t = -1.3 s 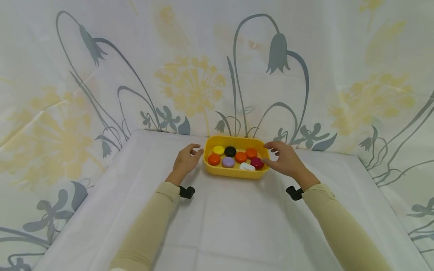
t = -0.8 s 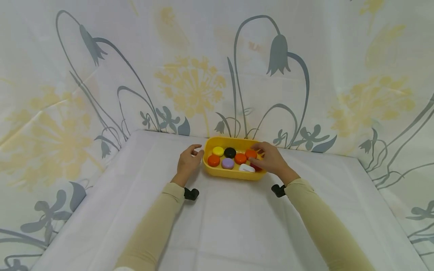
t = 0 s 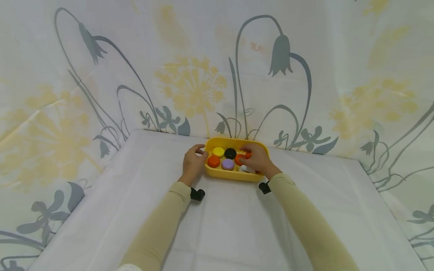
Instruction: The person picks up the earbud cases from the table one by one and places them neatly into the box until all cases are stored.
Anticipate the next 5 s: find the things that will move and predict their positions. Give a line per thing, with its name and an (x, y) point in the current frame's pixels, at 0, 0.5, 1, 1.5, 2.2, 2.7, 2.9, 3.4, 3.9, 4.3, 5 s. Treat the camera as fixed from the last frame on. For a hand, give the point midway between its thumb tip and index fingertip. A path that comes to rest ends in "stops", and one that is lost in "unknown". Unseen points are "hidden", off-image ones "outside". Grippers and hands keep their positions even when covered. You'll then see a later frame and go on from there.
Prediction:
round orange earbud case: (240, 160) (240, 158) (240, 158) (240, 158) (240, 157) (240, 156) (241, 156) (241, 156) (240, 158) (237, 163) (230, 178)
right hand: (241, 155) (238, 157) (239, 158) (239, 158) (238, 158) (239, 156) (239, 155) (239, 154) (238, 157) (234, 164) (227, 178)

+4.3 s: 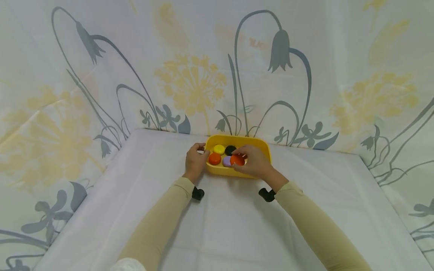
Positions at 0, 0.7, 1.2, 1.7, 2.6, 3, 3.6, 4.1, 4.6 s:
round orange earbud case: (237, 160) (231, 175) (227, 186) (226, 190) stops
right hand: (235, 161) (228, 175) (224, 186) (223, 191) (222, 192) (222, 189) (232, 170) (236, 161) (232, 158)

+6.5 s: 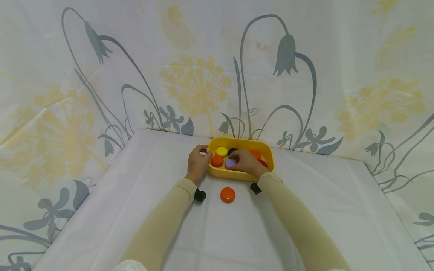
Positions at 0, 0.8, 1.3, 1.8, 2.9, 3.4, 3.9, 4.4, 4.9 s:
round lavender earbud case: (231, 163) (231, 162) (231, 161) (230, 159) (236, 159) (237, 160) (239, 162) (239, 166) (241, 173)
right hand: (230, 163) (229, 162) (229, 161) (229, 159) (236, 161) (237, 162) (238, 164) (238, 167) (240, 174)

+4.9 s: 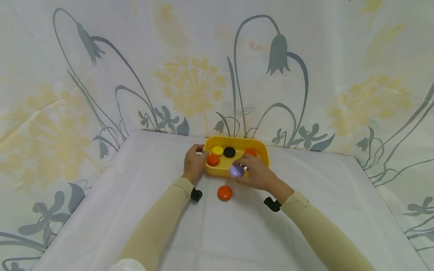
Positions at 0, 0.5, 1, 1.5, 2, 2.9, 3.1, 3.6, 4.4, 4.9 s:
round lavender earbud case: (237, 171) (237, 177) (239, 183) (240, 189) (240, 192) stops
right hand: (236, 172) (236, 179) (238, 184) (238, 189) (238, 193) (237, 193) (237, 193) (239, 181) (242, 160) (241, 162)

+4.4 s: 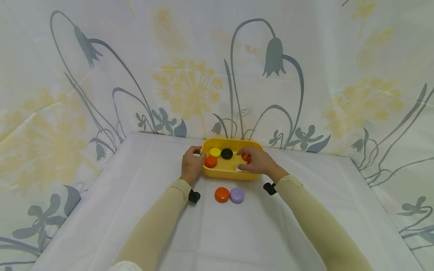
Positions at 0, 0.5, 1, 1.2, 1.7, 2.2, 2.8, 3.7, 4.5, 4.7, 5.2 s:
white earbud case: (241, 169) (241, 169) (241, 169) (241, 169) (241, 168) (241, 168) (240, 166) (239, 163) (242, 161) stops

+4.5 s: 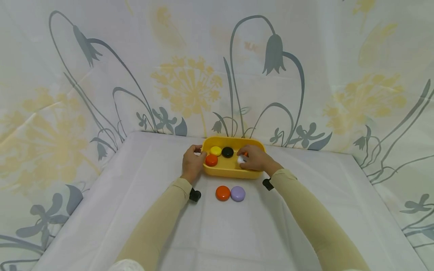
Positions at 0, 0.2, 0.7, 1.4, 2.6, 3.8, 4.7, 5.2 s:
white earbud case: (242, 160) (244, 159) (245, 159) (248, 160) (253, 183) (252, 194) stops
right hand: (240, 160) (242, 160) (244, 159) (246, 161) (248, 184) (247, 196) (244, 193) (245, 181)

